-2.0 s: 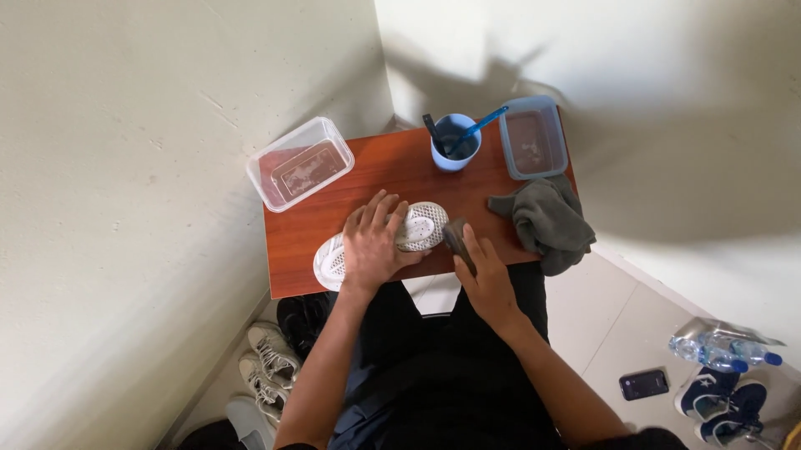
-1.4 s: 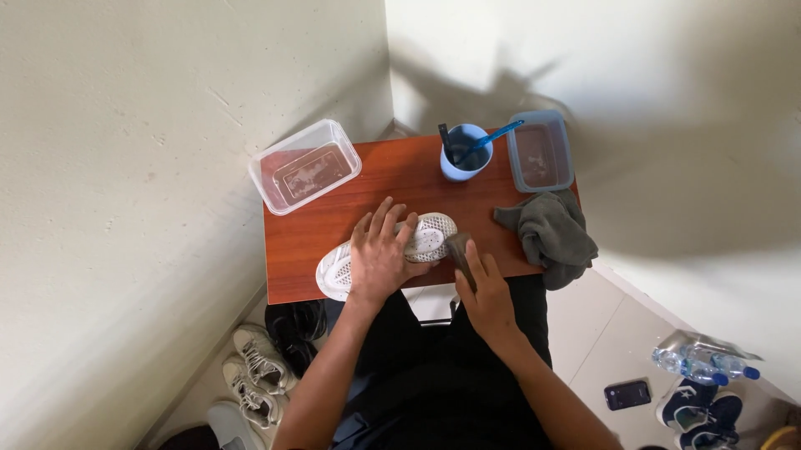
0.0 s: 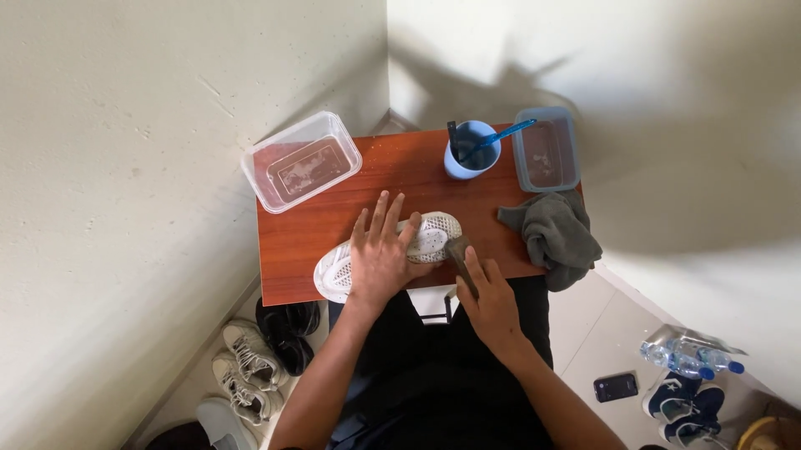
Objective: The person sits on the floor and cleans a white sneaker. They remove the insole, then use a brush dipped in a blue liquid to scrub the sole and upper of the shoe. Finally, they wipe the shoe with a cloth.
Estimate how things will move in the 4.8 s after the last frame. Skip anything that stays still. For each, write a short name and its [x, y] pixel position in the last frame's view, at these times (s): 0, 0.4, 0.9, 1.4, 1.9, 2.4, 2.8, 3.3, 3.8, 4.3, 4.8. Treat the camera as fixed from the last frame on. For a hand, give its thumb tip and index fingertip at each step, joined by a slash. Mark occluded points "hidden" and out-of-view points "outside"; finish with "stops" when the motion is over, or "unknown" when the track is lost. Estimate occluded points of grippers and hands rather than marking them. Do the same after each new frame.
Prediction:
brown scrub brush: [462, 260] [446, 215] [455, 232] [457, 257] [449, 207] [455, 242] [449, 223] [455, 234] [459, 246] [464, 220] [471, 253]
right hand: [461, 279]/[465, 246] [446, 233]/[452, 199] [453, 247]/[461, 213] [457, 276]/[464, 243] [449, 223]/[456, 188] [453, 258]/[461, 225] [450, 240]/[456, 205] [455, 249]/[463, 216] [456, 263]/[464, 228] [463, 233]/[476, 199] [468, 269]/[480, 232]

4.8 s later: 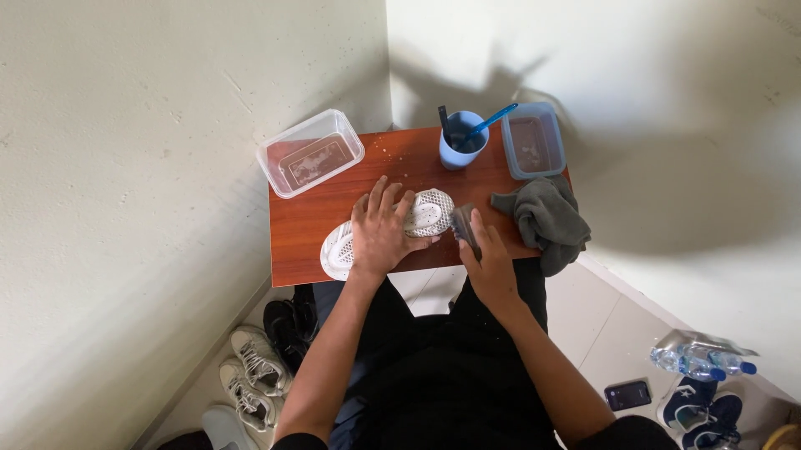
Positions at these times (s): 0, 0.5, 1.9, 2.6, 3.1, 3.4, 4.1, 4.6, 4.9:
brown scrub brush: [464, 228] [456, 222] [443, 190] [447, 189] [459, 231] [448, 198] [448, 210] [452, 201] [458, 234]
right hand: [462, 242]/[472, 208] [451, 238]/[462, 203] [443, 207]/[450, 172] [447, 205]/[455, 170] [456, 246]/[464, 213] [446, 215]/[455, 180] [446, 225]/[454, 191] [450, 217]/[461, 184] [457, 250]/[464, 217]

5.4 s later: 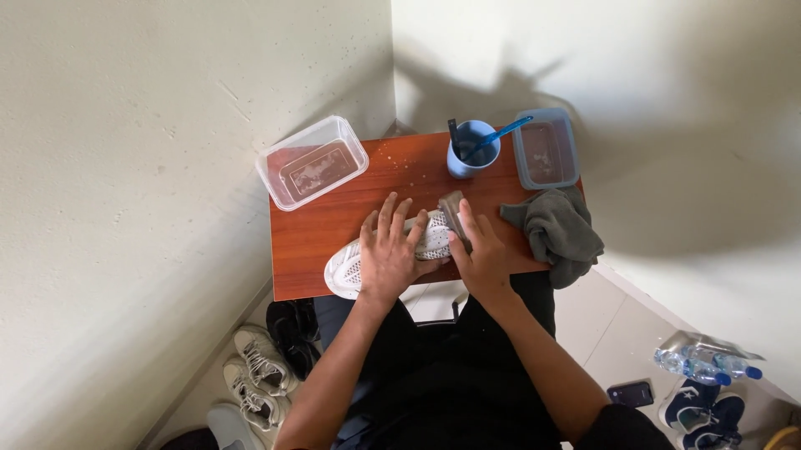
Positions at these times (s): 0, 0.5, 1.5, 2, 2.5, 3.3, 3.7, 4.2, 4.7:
brown scrub brush: [453, 216] [473, 244] [456, 212] [468, 244] [463, 242] [468, 257] [458, 208] [480, 241] [457, 224]
right hand: [452, 233]/[462, 198] [473, 259]/[481, 226] [454, 228]/[465, 194] [467, 260]/[478, 227] [460, 258]/[471, 226] [469, 275]/[469, 247] [454, 224]/[466, 190] [481, 254]/[495, 221] [455, 243]/[464, 208]

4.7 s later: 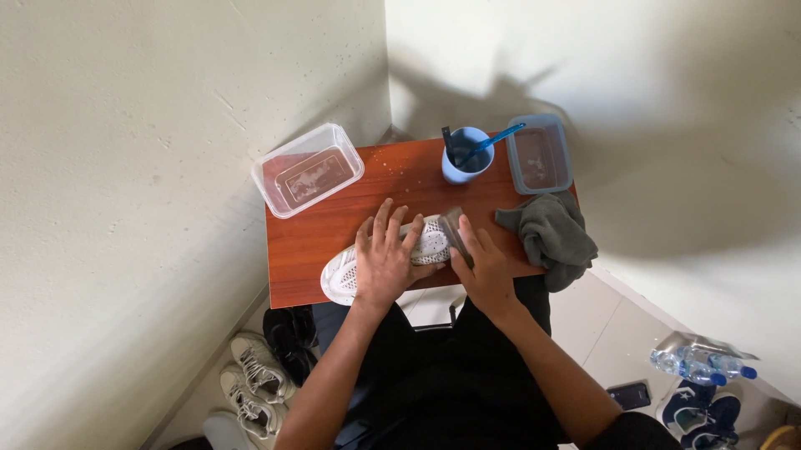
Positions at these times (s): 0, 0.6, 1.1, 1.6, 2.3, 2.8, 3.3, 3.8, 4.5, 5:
brown scrub brush: [453, 231] [457, 218] [471, 257] [450, 222] [451, 228] [447, 220] [460, 249] [466, 263] [465, 264] [458, 240]
right hand: [451, 250]/[460, 215] [457, 237]/[468, 202] [473, 270]/[484, 237] [448, 238]/[458, 203] [448, 245]/[458, 210] [447, 236]/[456, 202] [457, 265]/[465, 233] [465, 277]/[474, 244] [464, 280]/[472, 247] [455, 258]/[465, 222]

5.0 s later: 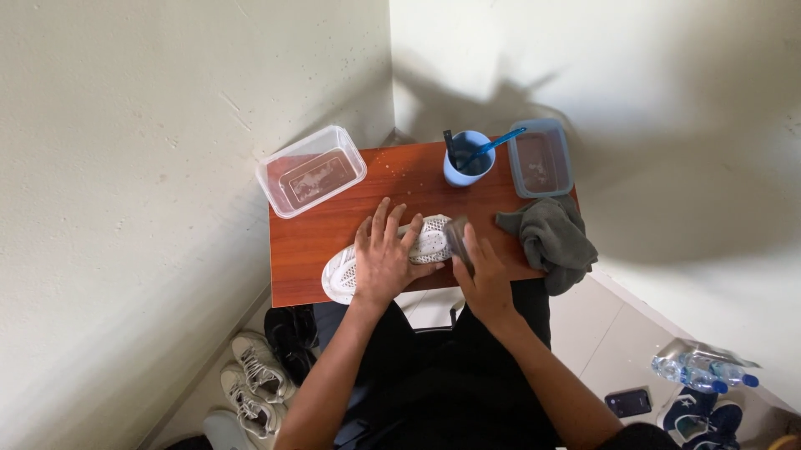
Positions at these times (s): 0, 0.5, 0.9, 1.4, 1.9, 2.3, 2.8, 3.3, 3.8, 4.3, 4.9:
brown scrub brush: [458, 240] [465, 228] [459, 250] [452, 227] [451, 216] [461, 246] [463, 261] [460, 244] [467, 219] [452, 219] [459, 247]
right hand: [454, 258]/[465, 223] [464, 243]/[475, 208] [458, 266]/[464, 232] [450, 244]/[459, 210] [450, 231]/[460, 196] [459, 261]/[468, 228] [464, 276]/[471, 243] [458, 261]/[469, 227] [464, 229]/[479, 199] [450, 235]/[460, 202] [459, 261]/[465, 228]

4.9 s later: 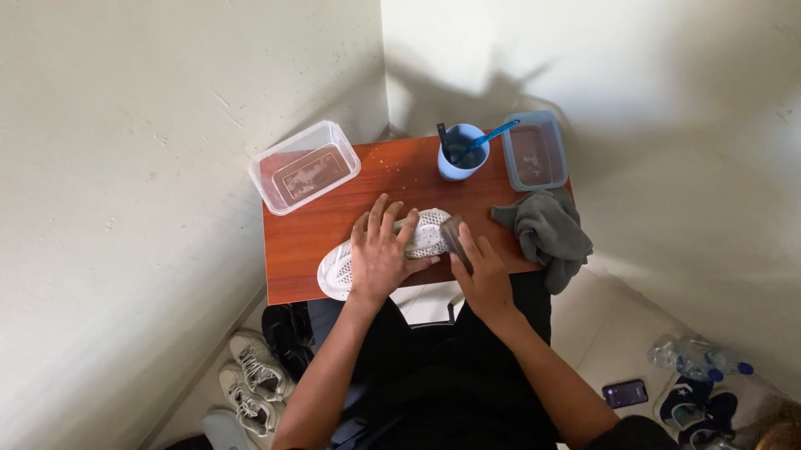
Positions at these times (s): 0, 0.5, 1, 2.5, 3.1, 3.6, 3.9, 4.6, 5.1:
brown scrub brush: [454, 241] [455, 241] [448, 215] [452, 217] [459, 236] [458, 240] [452, 226] [455, 243] [451, 232]
right hand: [454, 255]/[460, 222] [454, 257]/[462, 223] [447, 230]/[455, 196] [452, 229]/[460, 196] [460, 251]/[458, 246] [455, 255]/[458, 227] [453, 241]/[455, 221] [454, 257]/[462, 223] [449, 247]/[458, 212]

